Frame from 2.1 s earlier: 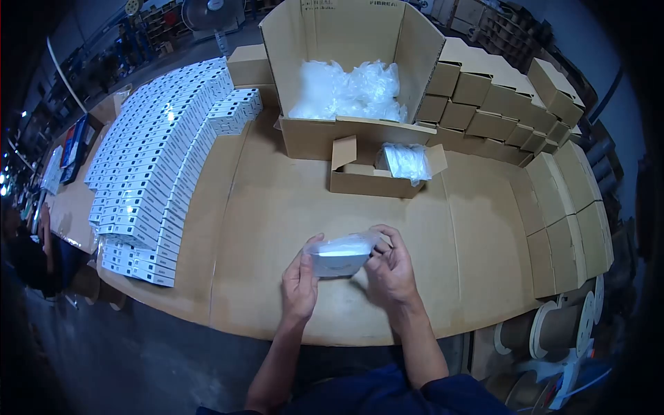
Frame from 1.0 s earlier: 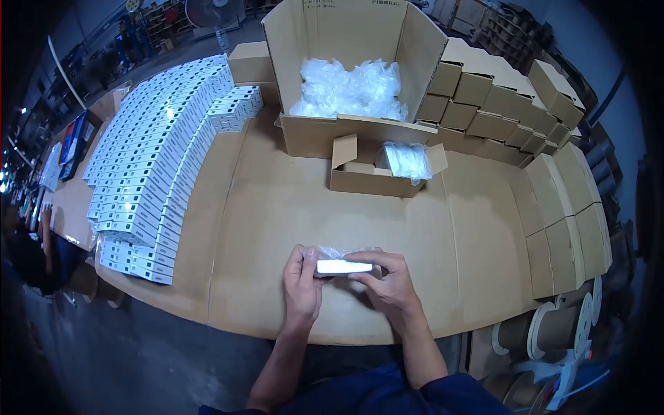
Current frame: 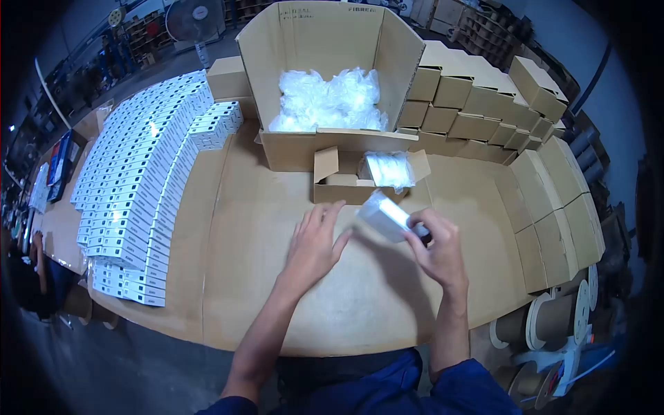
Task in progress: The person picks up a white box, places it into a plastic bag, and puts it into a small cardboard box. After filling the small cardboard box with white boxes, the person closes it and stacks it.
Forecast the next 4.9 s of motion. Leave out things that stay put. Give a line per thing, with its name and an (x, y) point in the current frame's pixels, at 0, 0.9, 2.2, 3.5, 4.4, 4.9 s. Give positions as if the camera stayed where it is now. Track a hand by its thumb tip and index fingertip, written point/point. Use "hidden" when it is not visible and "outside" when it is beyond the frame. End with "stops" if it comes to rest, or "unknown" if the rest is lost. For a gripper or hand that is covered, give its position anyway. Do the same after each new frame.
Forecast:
white box in clear plastic bag: (388, 219) (370, 157) (364, 168) stops
small white box: hidden hidden hidden (307, 99) (354, 60) (360, 63)
clear plastic bag: hidden hidden hidden hidden (338, 84) (323, 76)
left hand: (347, 236)/(339, 203) (347, 219)/(362, 186) (215, 175)/(207, 154) (266, 127)/(266, 114) (333, 90)/(329, 84) (296, 64)/(298, 60)
right hand: (404, 233)/(412, 224) (377, 177)/(383, 172) (243, 168)/(241, 145) (312, 115)/(300, 114) (344, 90)/(347, 72) (347, 70)/(348, 78)

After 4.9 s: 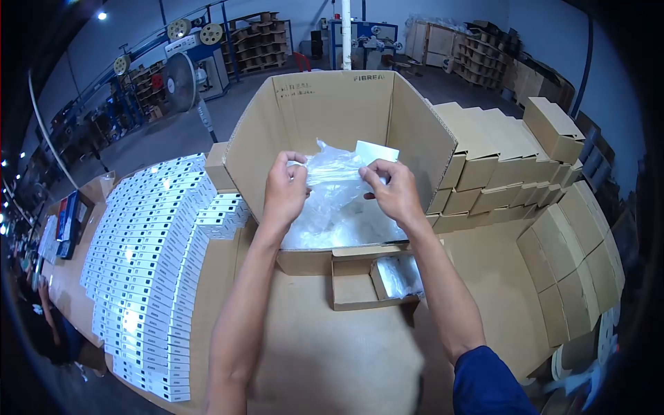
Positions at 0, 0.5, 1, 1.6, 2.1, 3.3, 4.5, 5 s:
small white box: (376, 159) (386, 275) (392, 351) (397, 377) (384, 391) (384, 387) (356, 377) (355, 386)
clear plastic bag: (334, 181) (353, 314) (365, 382) (358, 391) (360, 410) (372, 399) (357, 391) (353, 383)
left hand: (301, 168)/(302, 161) (330, 309)/(327, 293) (346, 390)/(350, 392) (323, 407)/(318, 405) (358, 389)/(346, 395) (375, 411)/(359, 389) (326, 389)/(338, 370) (323, 390)/(331, 366)
right hand: (361, 171)/(363, 179) (394, 291)/(386, 295) (390, 366)/(381, 367) (383, 396)/(386, 393) (379, 409)/(383, 402) (408, 392)/(396, 398) (386, 375)/(383, 370) (372, 391)/(375, 369)

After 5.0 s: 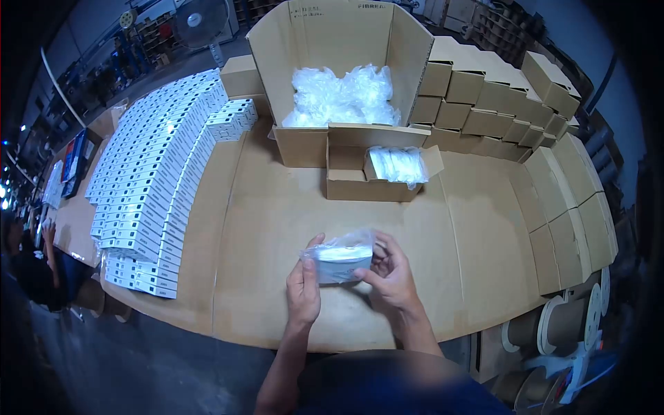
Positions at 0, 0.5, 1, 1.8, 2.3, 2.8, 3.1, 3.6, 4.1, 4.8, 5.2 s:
small white box: (341, 262) (345, 269) (343, 273) (340, 242) (363, 148) (366, 161) stops
clear plastic bag: (339, 257) (344, 265) (341, 268) (337, 242) (361, 145) (366, 158) stops
small white box: hidden hidden hidden hidden hidden hidden hidden hidden (219, 134) (353, 76) (391, 56)
left hand: (308, 259)/(319, 238) (327, 259)/(338, 259) (309, 255)/(318, 260) (327, 252)/(326, 226) (321, 209)/(330, 174) (317, 210)/(328, 175) (260, 195)/(252, 164) (219, 140)/(215, 118) (214, 144)/(214, 131) (314, 89)/(309, 83) (359, 89)/(344, 86)
right hand: (357, 263)/(362, 238) (364, 261)/(357, 259) (355, 279)/(351, 263) (362, 252)/(362, 240) (369, 167)/(374, 162) (371, 173)/(375, 172) (347, 156)/(346, 140) (239, 130)/(234, 109) (236, 130)/(232, 104) (359, 79)/(345, 78) (388, 59)/(376, 56)

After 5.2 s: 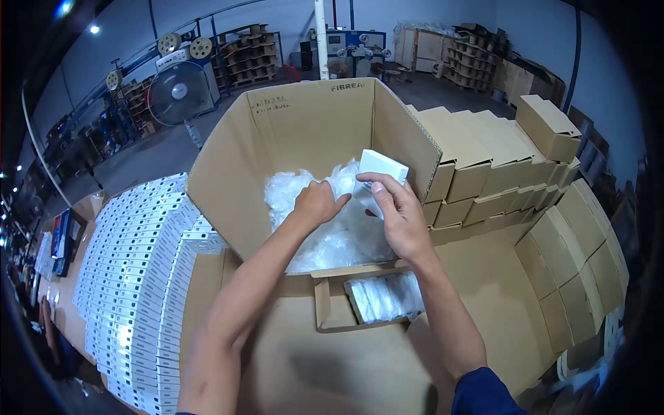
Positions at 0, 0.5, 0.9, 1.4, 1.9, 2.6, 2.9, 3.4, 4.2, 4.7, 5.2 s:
small white box: (381, 178) (373, 184) (364, 272) (364, 397) (371, 408) (385, 402) (381, 407) (383, 410) outside outside outside
clear plastic bag: (337, 192) (315, 182) (335, 316) outside outside outside outside outside outside stops
left hand: (343, 200)/(325, 195) (294, 177)/(297, 181) (295, 319)/(308, 321) outside outside outside outside outside/(289, 405) outside outside outside/(345, 413)
right hand: (377, 185)/(361, 178) (346, 203)/(358, 181) (360, 293)/(352, 289) (373, 397)/(369, 404) outside outside outside outside outside/(449, 400) outside outside

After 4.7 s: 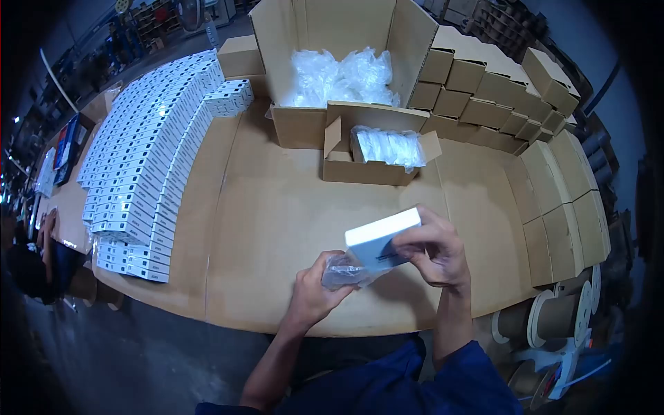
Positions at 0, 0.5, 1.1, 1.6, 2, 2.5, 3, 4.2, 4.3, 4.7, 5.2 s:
small white box: (384, 241) (351, 244) (343, 245) (345, 256) (340, 253) (344, 259) (343, 261) (346, 211) (357, 166) (356, 133) (353, 143)
clear plastic bag: (351, 272) (350, 272) (343, 268) (344, 251) (340, 248) (342, 255) (340, 255) (341, 208) (354, 164) (355, 129) (353, 140)
left hand: (357, 283)/(342, 257) (358, 280)/(340, 251) (315, 253)/(328, 243) (311, 250)/(325, 231) (301, 246)/(315, 228) (322, 250)/(336, 249) (308, 245)/(321, 248) (315, 232)/(303, 191) (307, 214)/(303, 171) (315, 198)/(325, 158) (329, 202)/(322, 157)
right hand: (396, 251)/(393, 239) (401, 254)/(361, 235) (375, 250)/(373, 236) (384, 243)/(379, 241) (357, 264)/(362, 232) (368, 251)/(363, 245) (352, 270)/(348, 252) (365, 227)/(365, 219) (376, 188)/(381, 184) (365, 149)/(371, 145) (358, 152)/(362, 148)

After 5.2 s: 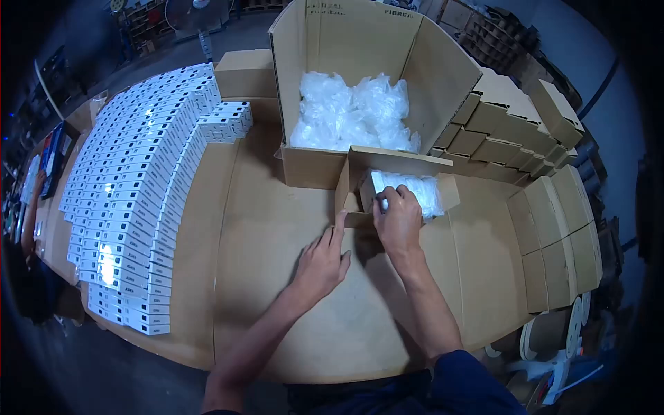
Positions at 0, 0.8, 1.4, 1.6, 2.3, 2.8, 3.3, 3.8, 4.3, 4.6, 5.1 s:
small white box: hidden hidden hidden hidden (205, 137) (362, 99) (408, 93) (402, 88) (429, 135) (411, 237) (397, 308)
clear plastic bag: hidden hidden hidden hidden hidden hidden (338, 97) (363, 86) (386, 153) (388, 265) (358, 311)
left hand: (346, 255)/(341, 210) (345, 230)/(338, 211) (217, 154)/(213, 133) (211, 140)/(213, 114) (204, 163)/(200, 145) (302, 128)/(327, 102) (332, 110)/(333, 104) (353, 65)/(347, 58) (327, 127)/(323, 114) (369, 280)/(379, 238) (331, 292)/(334, 289)
right hand: (379, 203)/(383, 199) (379, 205)/(381, 199) (247, 168)/(246, 139) (241, 149)/(242, 119) (222, 157)/(235, 128) (367, 96)/(350, 98) (413, 84)/(391, 88) (377, 93)/(385, 89) (439, 136)/(423, 144) (418, 242)/(403, 249) (381, 326)/(376, 323)

